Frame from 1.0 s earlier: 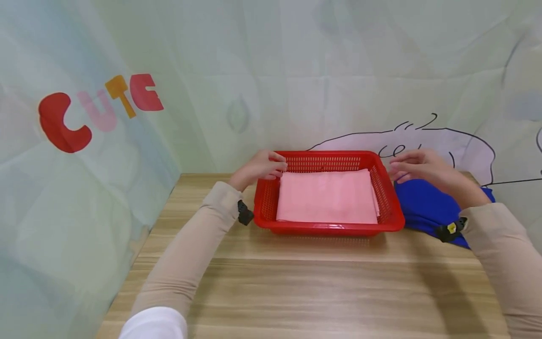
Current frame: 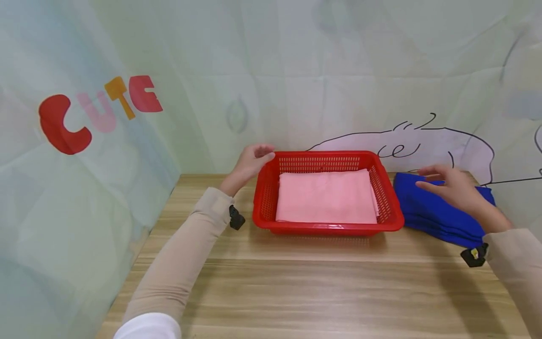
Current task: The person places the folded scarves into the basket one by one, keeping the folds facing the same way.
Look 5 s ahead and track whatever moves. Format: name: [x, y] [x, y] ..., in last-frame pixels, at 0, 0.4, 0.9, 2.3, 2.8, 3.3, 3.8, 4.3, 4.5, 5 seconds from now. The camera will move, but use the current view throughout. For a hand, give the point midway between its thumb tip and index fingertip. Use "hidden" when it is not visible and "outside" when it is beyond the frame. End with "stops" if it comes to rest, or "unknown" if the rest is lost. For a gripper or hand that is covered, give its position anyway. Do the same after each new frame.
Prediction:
left hand: [264, 153] [260, 152] [258, 157] [255, 167] stops
right hand: [403, 178] [409, 187] [412, 203] [423, 226] [425, 225] [427, 225] [429, 224] [430, 227] stops

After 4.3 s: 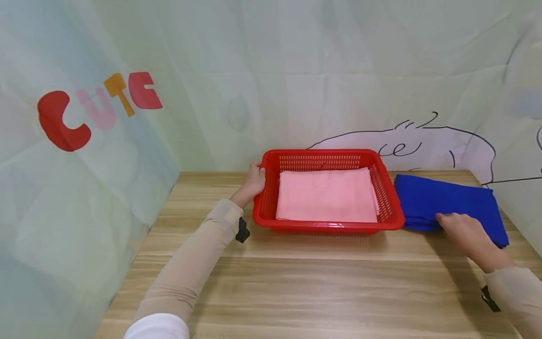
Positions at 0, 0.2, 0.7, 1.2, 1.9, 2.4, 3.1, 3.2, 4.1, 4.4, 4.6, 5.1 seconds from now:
folded blue scarf: [448, 205] [448, 206] [449, 209] [450, 211] [453, 216] [455, 219] [456, 225] [457, 226] [459, 234] [459, 236] [460, 237] [461, 243]
right hand: [430, 226] [430, 228] [431, 230] [433, 233] [435, 239] [436, 244] [438, 249] [438, 251] [442, 260] [444, 262] [444, 264] [445, 270]

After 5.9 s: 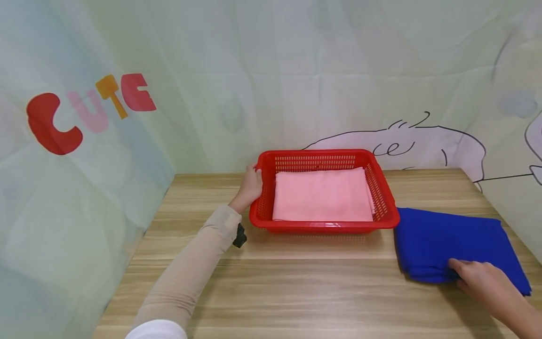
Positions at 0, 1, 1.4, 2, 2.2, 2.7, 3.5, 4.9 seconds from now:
folded blue scarf: [456, 247] [458, 253] [458, 254] [458, 257] [458, 258] [457, 262] [456, 266] [452, 276]
right hand: [442, 275] [443, 282] [443, 284] [444, 287] [444, 288] [443, 292] [443, 297] [439, 311]

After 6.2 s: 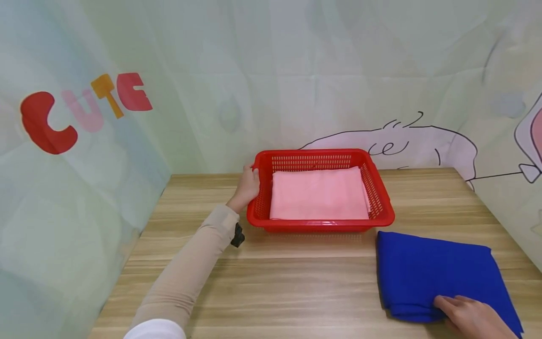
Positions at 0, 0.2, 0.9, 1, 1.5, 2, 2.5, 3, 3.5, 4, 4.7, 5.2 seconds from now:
folded blue scarf: [442, 278] [440, 278] [436, 281] [435, 282] [431, 283] [427, 284] [424, 285] [419, 285] [415, 285] [409, 285] [401, 286] [393, 286]
right hand: [429, 313] [427, 314] [423, 315] [423, 316] [419, 321] [416, 323] [409, 322] [404, 322] [399, 323] [390, 322] [379, 323] [367, 323]

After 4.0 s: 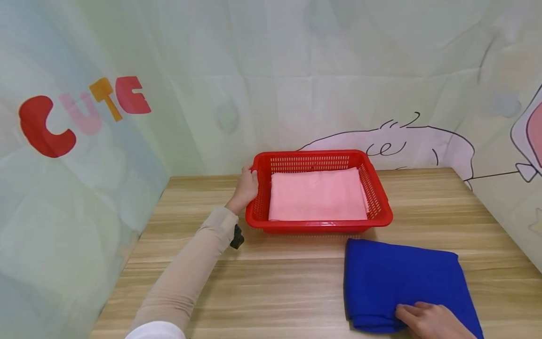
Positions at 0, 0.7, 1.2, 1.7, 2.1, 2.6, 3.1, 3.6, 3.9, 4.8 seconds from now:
folded blue scarf: [407, 285] [400, 286] [392, 286] [382, 284] [376, 283] [369, 284] [362, 284] [356, 286] [351, 287] [344, 288]
right hand: [390, 322] [378, 323] [367, 324] [356, 328] [349, 329] [342, 328] [335, 328] [330, 329] [327, 328] [321, 331]

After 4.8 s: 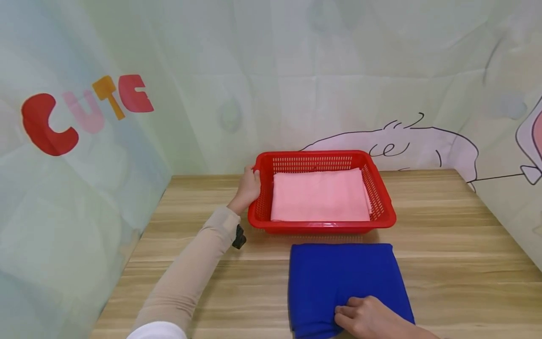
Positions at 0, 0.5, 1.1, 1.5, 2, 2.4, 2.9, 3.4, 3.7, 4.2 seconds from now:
folded blue scarf: [347, 289] [342, 289] [335, 290] stops
left hand: [249, 169] [248, 169] [248, 169] [249, 169] [249, 169] [248, 169] [244, 168] [236, 179] [233, 186] [229, 199]
right hand: [324, 332] [321, 331] [314, 332] [311, 331] [310, 331] [311, 330] [320, 319] [342, 287] [356, 269] [369, 266]

